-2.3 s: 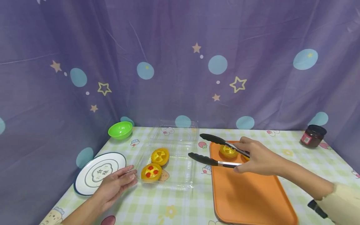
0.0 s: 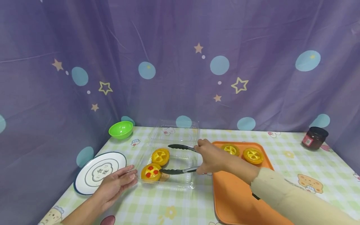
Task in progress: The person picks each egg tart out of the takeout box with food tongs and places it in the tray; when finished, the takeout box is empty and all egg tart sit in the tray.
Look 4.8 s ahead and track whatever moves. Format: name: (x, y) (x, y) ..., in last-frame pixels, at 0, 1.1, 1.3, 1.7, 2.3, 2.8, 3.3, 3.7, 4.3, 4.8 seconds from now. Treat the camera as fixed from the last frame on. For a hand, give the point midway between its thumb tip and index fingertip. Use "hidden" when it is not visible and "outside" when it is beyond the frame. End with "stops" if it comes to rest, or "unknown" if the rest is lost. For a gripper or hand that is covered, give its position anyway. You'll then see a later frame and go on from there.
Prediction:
metal food tongs with black tips: (188, 159) (183, 158) (181, 158) (180, 159) (179, 159) (181, 158) (179, 155) (188, 155) (215, 153) (241, 162)
yellow egg tart: (161, 156) (158, 157) (157, 157) (156, 157) (155, 157) (156, 154) (153, 150) (160, 149) (186, 142) (210, 149)
right hand: (192, 159) (186, 161) (184, 162) (184, 164) (183, 165) (185, 162) (183, 160) (193, 158) (223, 161) (248, 168)

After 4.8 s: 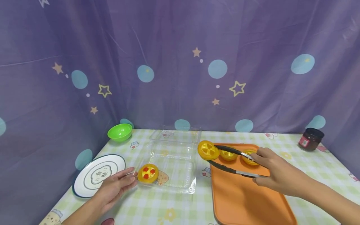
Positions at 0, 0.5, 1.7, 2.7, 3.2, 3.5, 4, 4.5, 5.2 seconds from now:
metal food tongs with black tips: (239, 162) (258, 175) (268, 187) (248, 170) (222, 163) (210, 163) (193, 163) (183, 165) (177, 167)
yellow egg tart: (208, 151) (225, 162) (232, 177) stops
right hand: (246, 169) (265, 179) (278, 191) (256, 173) (230, 165) (218, 167) (200, 164) (189, 165) (179, 169)

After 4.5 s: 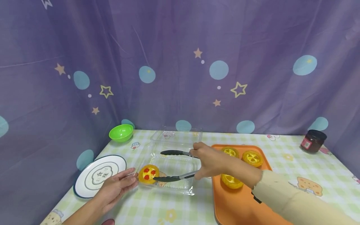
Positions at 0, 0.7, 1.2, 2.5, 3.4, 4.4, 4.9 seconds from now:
metal food tongs with black tips: (184, 166) (177, 168) (174, 171) (198, 157) (228, 160) (282, 170) (293, 187)
egg tart with red toppings: (148, 174) (148, 174) (148, 175) (171, 152) (200, 152) (250, 157) (259, 174)
right hand: (189, 166) (179, 170) (177, 174) (205, 160) (236, 163) (292, 177) (304, 193)

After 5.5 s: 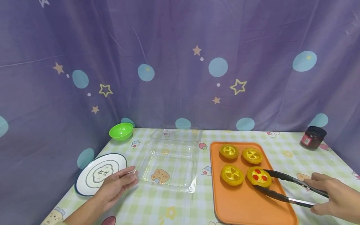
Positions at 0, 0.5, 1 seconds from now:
metal food tongs with black tips: (292, 189) (293, 182) (293, 170)
right hand: (303, 192) (304, 188) (304, 179)

